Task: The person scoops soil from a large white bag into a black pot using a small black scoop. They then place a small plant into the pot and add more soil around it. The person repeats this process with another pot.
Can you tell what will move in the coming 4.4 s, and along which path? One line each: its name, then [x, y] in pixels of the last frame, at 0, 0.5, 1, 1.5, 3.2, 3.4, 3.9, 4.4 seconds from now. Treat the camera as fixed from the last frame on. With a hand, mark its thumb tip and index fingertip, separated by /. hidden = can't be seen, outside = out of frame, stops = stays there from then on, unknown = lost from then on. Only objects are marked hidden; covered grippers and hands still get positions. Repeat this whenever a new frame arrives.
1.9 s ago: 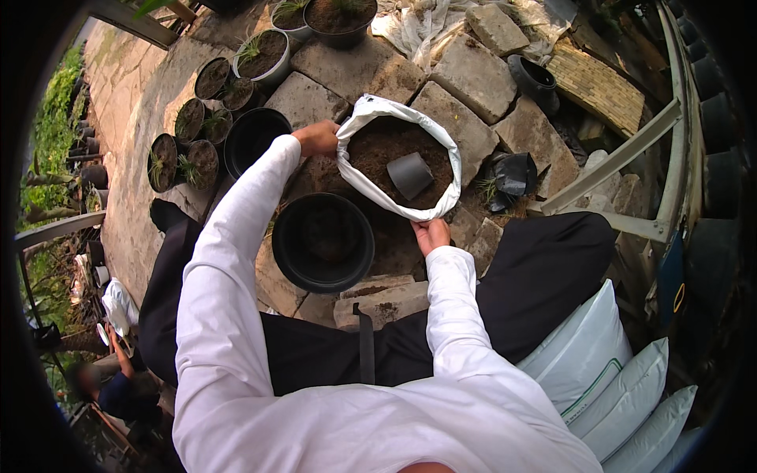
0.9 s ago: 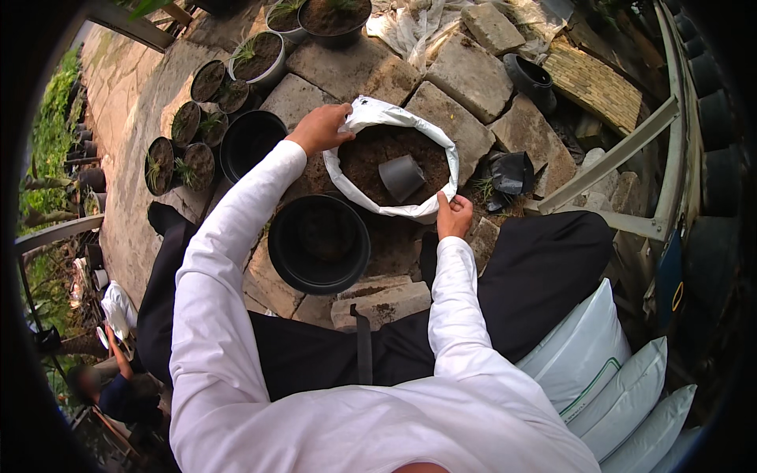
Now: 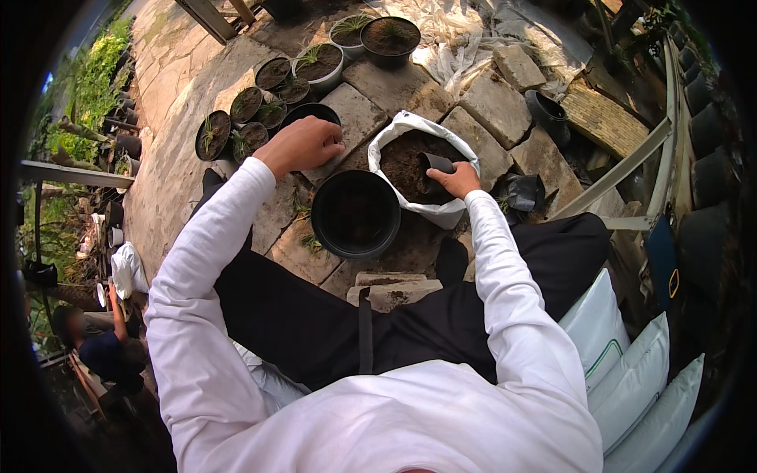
small black plastic scoop pot: [435, 167] [448, 154] [377, 157] [417, 142] [387, 146] [357, 183] [383, 159] [437, 133]
left hand: [342, 148]/[338, 140] [331, 174]/[327, 166] [322, 163]/[318, 152] [325, 166]/[320, 155] [332, 165]/[324, 155] [326, 160]/[323, 149] [356, 146]/[357, 140] [357, 155]/[347, 150]
right hand: [429, 175]/[451, 172] [445, 165]/[463, 150] [401, 185]/[402, 138] [423, 163]/[442, 131] [402, 175]/[415, 132] [384, 204]/[381, 159] [410, 150]/[409, 139] [439, 144]/[458, 123]

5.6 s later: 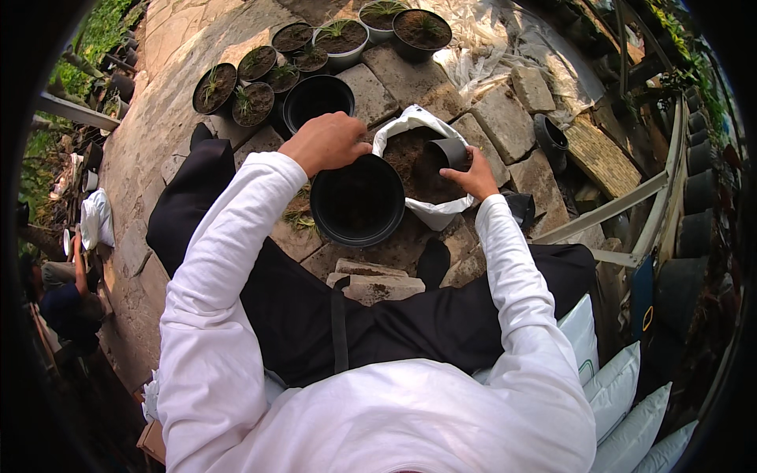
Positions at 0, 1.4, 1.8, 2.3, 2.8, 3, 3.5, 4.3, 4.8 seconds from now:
small black plastic scoop pot: [446, 155] [445, 140] [436, 175] [444, 156] [428, 129] [393, 143] [449, 151] [447, 156] [427, 132]
left hand: [367, 148]/[357, 139] [325, 160]/[334, 154] stops
right hand: [442, 174]/[464, 151] [436, 164]/[462, 132] [430, 188]/[452, 166] [440, 173]/[464, 149] [431, 152]/[452, 124] [404, 178]/[422, 126] [444, 173]/[469, 145] [438, 174]/[465, 155] [427, 158]/[451, 130]

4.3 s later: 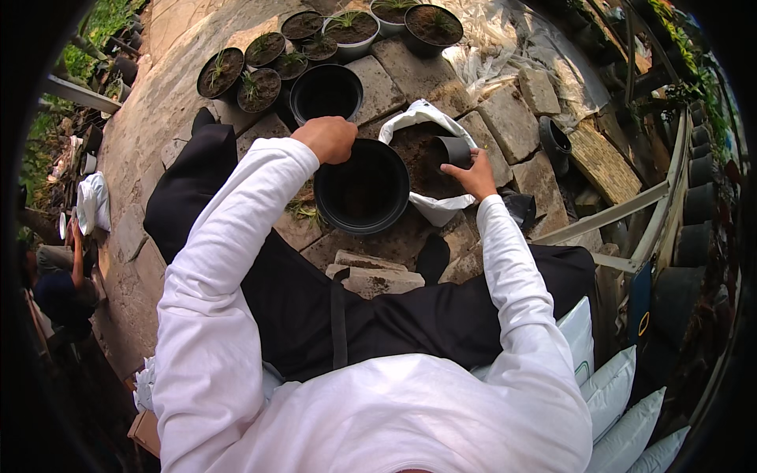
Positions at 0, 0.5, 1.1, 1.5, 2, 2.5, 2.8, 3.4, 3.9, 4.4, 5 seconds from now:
small black plastic scoop pot: [452, 153] [435, 127] [449, 141] [444, 169] [448, 158] [405, 132] [419, 130] [443, 165] [452, 152] [391, 156] [448, 166]
left hand: [333, 147]/[343, 142] [329, 146]/[340, 142] [329, 143]/[340, 140] [332, 145]/[345, 139] [335, 146]/[344, 140] [331, 135]/[341, 128] stops
right hand: [442, 170]/[469, 152] [434, 153]/[458, 127] [443, 161]/[467, 132] [439, 179]/[463, 164] [443, 173]/[469, 154] [414, 167]/[435, 122] [424, 163]/[450, 123] [437, 175]/[458, 170] [445, 167]/[471, 152] [406, 187]/[424, 140] [439, 185]/[467, 163]

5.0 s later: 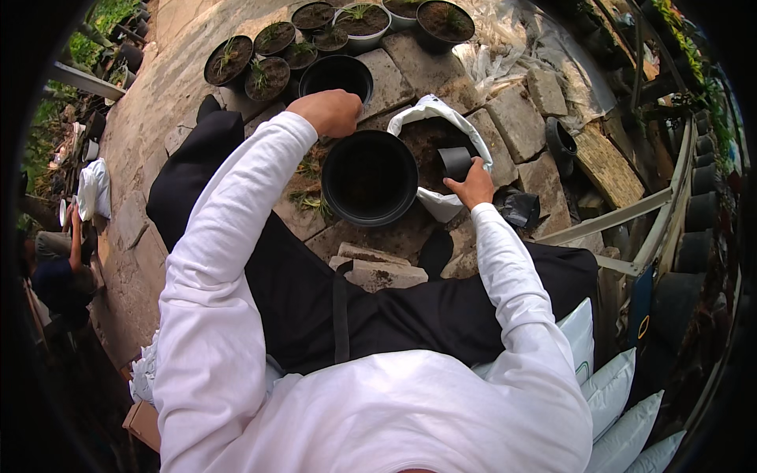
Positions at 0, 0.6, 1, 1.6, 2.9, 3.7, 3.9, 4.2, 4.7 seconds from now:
small black plastic scoop pot: [455, 162] [455, 156] [451, 133] [466, 126] [450, 151] [464, 135] [445, 165] [450, 156] [454, 133]
right hand: [446, 181]/[475, 160] [450, 171]/[478, 155] [448, 155]/[471, 137] [456, 153]/[487, 130] [448, 164]/[473, 150] [455, 156]/[483, 133] [442, 181]/[465, 158] [447, 170]/[473, 161] [452, 150]/[477, 137]

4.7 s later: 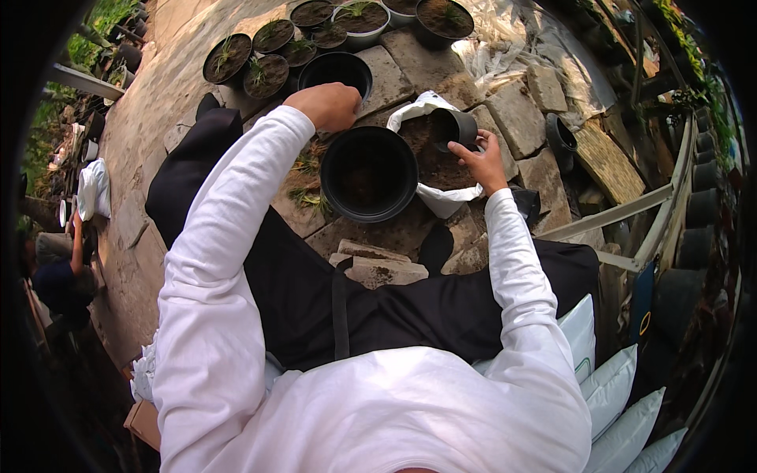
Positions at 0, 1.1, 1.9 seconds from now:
small black plastic scoop pot: [453, 129] [443, 164] [442, 119]
right hand: [451, 145]/[476, 132] [440, 167]/[463, 165] [441, 146]/[470, 120]

